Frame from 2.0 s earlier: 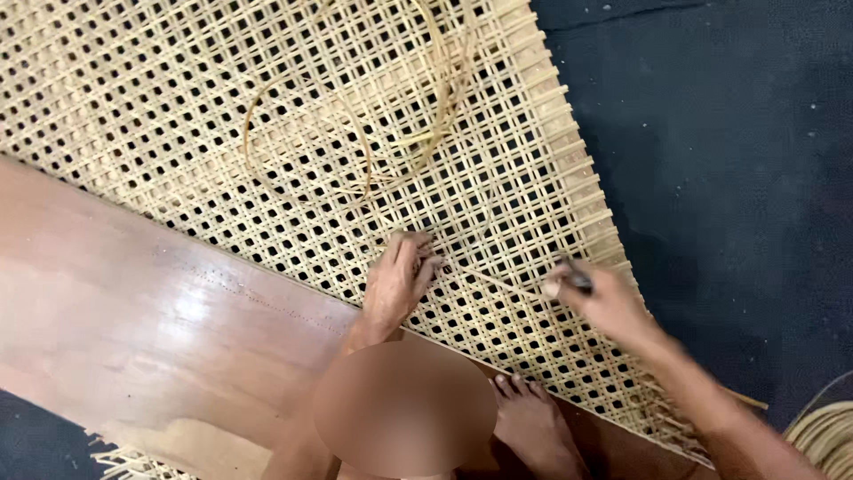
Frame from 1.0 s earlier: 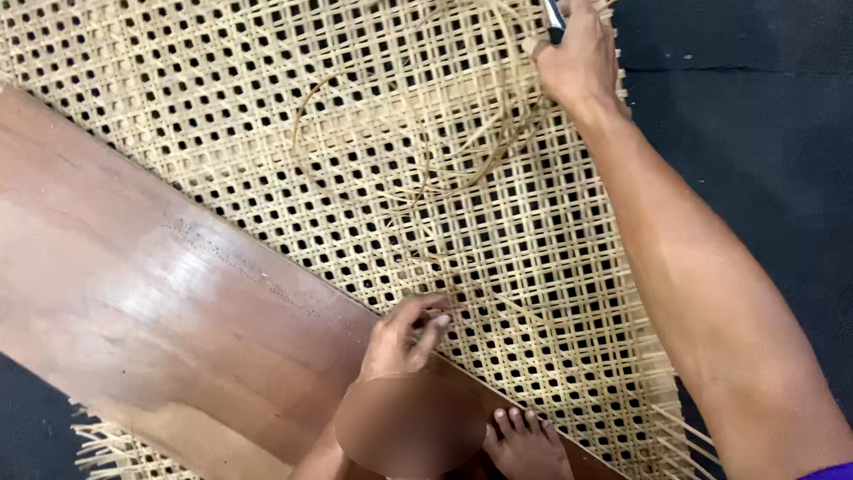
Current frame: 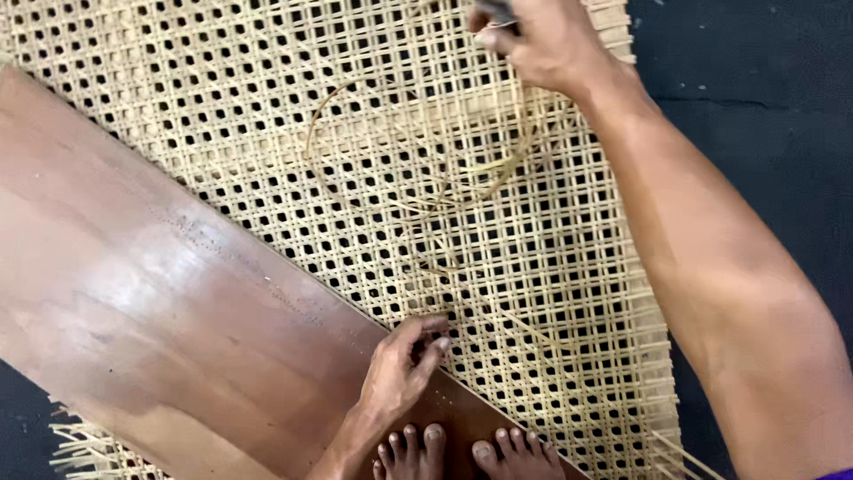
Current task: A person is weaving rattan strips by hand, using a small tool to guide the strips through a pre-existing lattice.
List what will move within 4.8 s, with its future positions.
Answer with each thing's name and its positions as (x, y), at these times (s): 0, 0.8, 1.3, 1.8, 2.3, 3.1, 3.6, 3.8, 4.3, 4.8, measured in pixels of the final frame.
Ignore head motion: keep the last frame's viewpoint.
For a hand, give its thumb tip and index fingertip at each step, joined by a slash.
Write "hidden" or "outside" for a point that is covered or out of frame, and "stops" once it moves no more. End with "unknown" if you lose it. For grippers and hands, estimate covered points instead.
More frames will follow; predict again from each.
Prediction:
metal weaving tool with black grip: (498, 13) (568, 57) (556, 16) (542, 192) (532, 323) outside (720, 410) (564, 356) (588, 313) (595, 309)
short rattan strip: (530, 331) (530, 331) (530, 331) (530, 331) (482, 297) (576, 358) (592, 402) (516, 363) (497, 332) (498, 316)
left hand: (444, 340)/(446, 321) (423, 344)/(425, 324) (420, 342)/(422, 325) (410, 298)/(404, 284) (427, 262)/(441, 264) (463, 273)/(462, 268) (577, 418)/(542, 377) (519, 363)/(499, 352) (478, 341)/(479, 355) (486, 313)/(478, 332)
right hand: (480, 39)/(476, 27) (525, 7)/outside (527, 35)/(523, 26) unknown

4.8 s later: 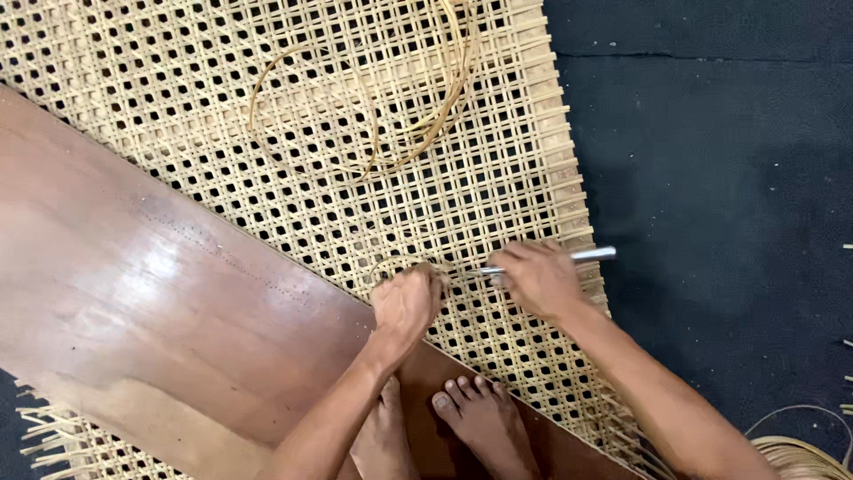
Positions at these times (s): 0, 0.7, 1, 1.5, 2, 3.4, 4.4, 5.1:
metal weaving tool with black grip: (540, 263) (495, 287) (558, 291) (543, 284) (549, 294) (572, 311) (562, 338) (575, 310)
short rattan strip: (444, 271) (478, 293) (481, 287) (482, 290) (482, 286) (499, 301) (521, 317) (518, 315)
left hand: (435, 271)/(429, 290) (470, 288)/(466, 287) (466, 298)/(458, 302) (453, 304)/(453, 308) (468, 289)/(453, 294) (469, 315)/(472, 321) (498, 296)/(508, 283) (507, 319)/(501, 330)

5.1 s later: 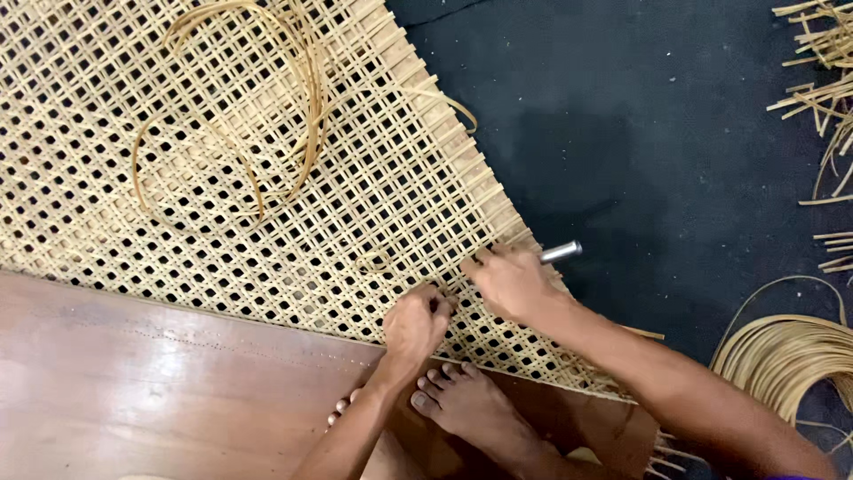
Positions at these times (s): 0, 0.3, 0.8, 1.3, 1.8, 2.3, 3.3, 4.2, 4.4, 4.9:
metal weaving tool with black grip: (522, 263) (534, 276) (524, 292) (533, 272) (523, 280) (532, 291) (549, 290) (523, 292) (535, 302) (655, 311)
short rattan strip: (449, 292) (461, 282) (479, 288) (431, 277) (421, 281) (431, 284) (478, 306) (484, 302) (492, 300) (566, 307)
left hand: (450, 297)/(449, 309) (457, 286)/(446, 280) (432, 285)/(431, 260) (374, 263)/(379, 264) (344, 274)/(357, 257) (379, 277)/(385, 268) (484, 320)/(486, 326) (471, 311)/(473, 317) (481, 306)/(476, 311) (491, 291)/(489, 276)
right hand: (428, 408)/(421, 390) (432, 411)/(423, 392) (429, 418)/(420, 403) (431, 424)/(417, 410) (482, 314)/(483, 312) (505, 303)/(500, 288) (514, 293)/(513, 288) (502, 300)/(509, 294) (500, 298)/(507, 292) (623, 323)/(634, 304)

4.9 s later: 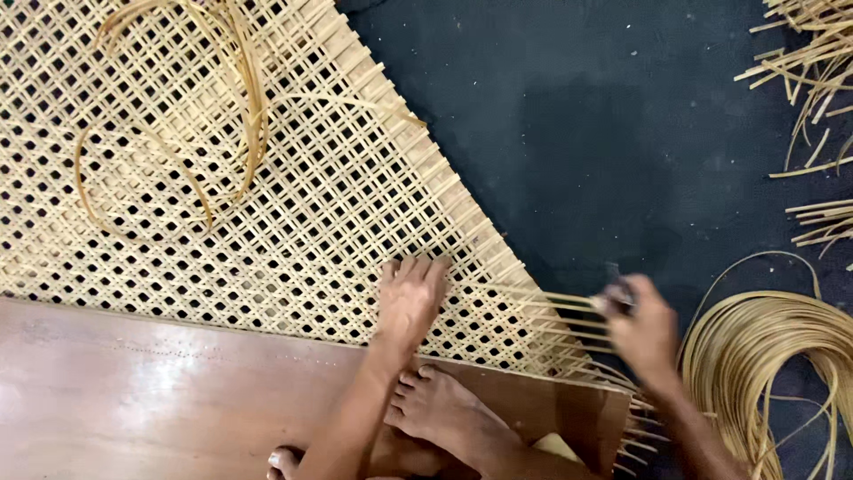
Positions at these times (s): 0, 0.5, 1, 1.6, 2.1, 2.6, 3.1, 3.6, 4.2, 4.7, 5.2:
metal weaving tool with black grip: (621, 293) (525, 295) (519, 313) (517, 302) (553, 280) (625, 285) (609, 299) (589, 278) (585, 272) (585, 273) (558, 291)
short rattan strip: (533, 293) (465, 310) (465, 306) (466, 302) (512, 285) (540, 292) (486, 306) (483, 301) (486, 299) (493, 297) (503, 292)
left hand: (454, 282)/(451, 268) (468, 318)/(469, 330) (463, 321)/(461, 333) (455, 311)/(456, 321) (478, 295)/(477, 281) (474, 284)/(465, 275) (486, 326)/(482, 335) (476, 321)/(473, 334) (482, 320)/(476, 334) (485, 311)/(483, 326) (490, 296)/(487, 298)
right hand: (589, 307)/(600, 288) (491, 292)/(493, 279) (485, 320)/(483, 288) (481, 306)/(486, 290) (537, 298)/(541, 293) (589, 310)/(601, 294) (554, 307)/(562, 282) (542, 289)/(541, 287) (537, 278)/(542, 282) (538, 281)/(542, 283) (513, 294)/(525, 282)

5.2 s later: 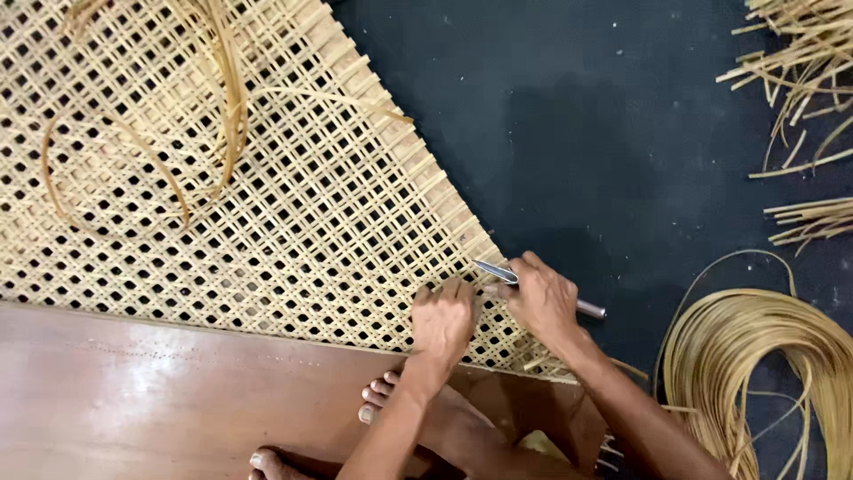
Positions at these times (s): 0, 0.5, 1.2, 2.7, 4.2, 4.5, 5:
metal weaving tool with black grip: (538, 288) (593, 300) (547, 292) (425, 356) stops
short rattan strip: (485, 289) (531, 304) (510, 293) hidden hidden hidden hidden
long looped rattan strip: (48, 136) (48, 136) (48, 136) hidden (21, 282) (36, 275) (25, 271)
left hand: (473, 293)/(469, 296) (475, 290)/(473, 286) (475, 302)/(487, 288) (211, 266)/(223, 242) (169, 263)/(185, 263) (188, 254)/(195, 253) (173, 261)/(178, 261)
right hand: (495, 291)/(507, 279) (572, 321)/(574, 307) (529, 308)/(535, 308) (296, 248)/(284, 238) (192, 245)/(207, 229) (188, 257)/(201, 247) (191, 253)/(205, 236)

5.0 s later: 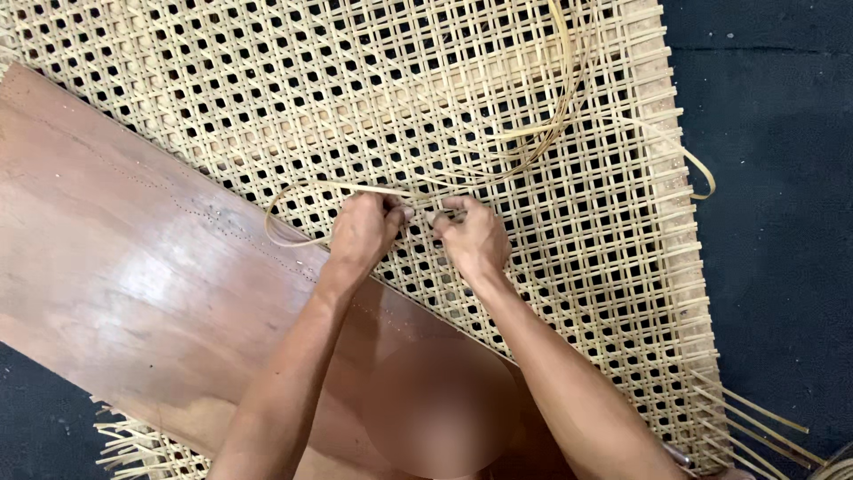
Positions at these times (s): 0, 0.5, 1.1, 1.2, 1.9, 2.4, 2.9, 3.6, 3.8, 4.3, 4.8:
long looped rattan strip: (309, 185) (364, 191) (362, 184) (362, 184) (419, 172) (398, 146) (400, 147) (422, 166) (433, 165) stops
left hand: (403, 222)/(402, 222) (455, 239)/(461, 220) (425, 227)/(422, 232) (430, 222)/(424, 225) (427, 235)/(442, 224) (461, 256)/(456, 259) (454, 246)/(455, 257) (480, 229)/(501, 213) (515, 274)/(524, 271) (529, 276)/(542, 277) (483, 265)/(476, 270)
right hand: (436, 225)/(442, 211) (497, 230)/(492, 231) (472, 240)/(465, 227) (470, 238)/(465, 226) (533, 243)/(526, 246) (512, 256)/(496, 241) (506, 251)/(493, 237) (597, 283)/(589, 280) (581, 280)/(574, 278) (565, 259)/(550, 248) (552, 265)/(538, 255)

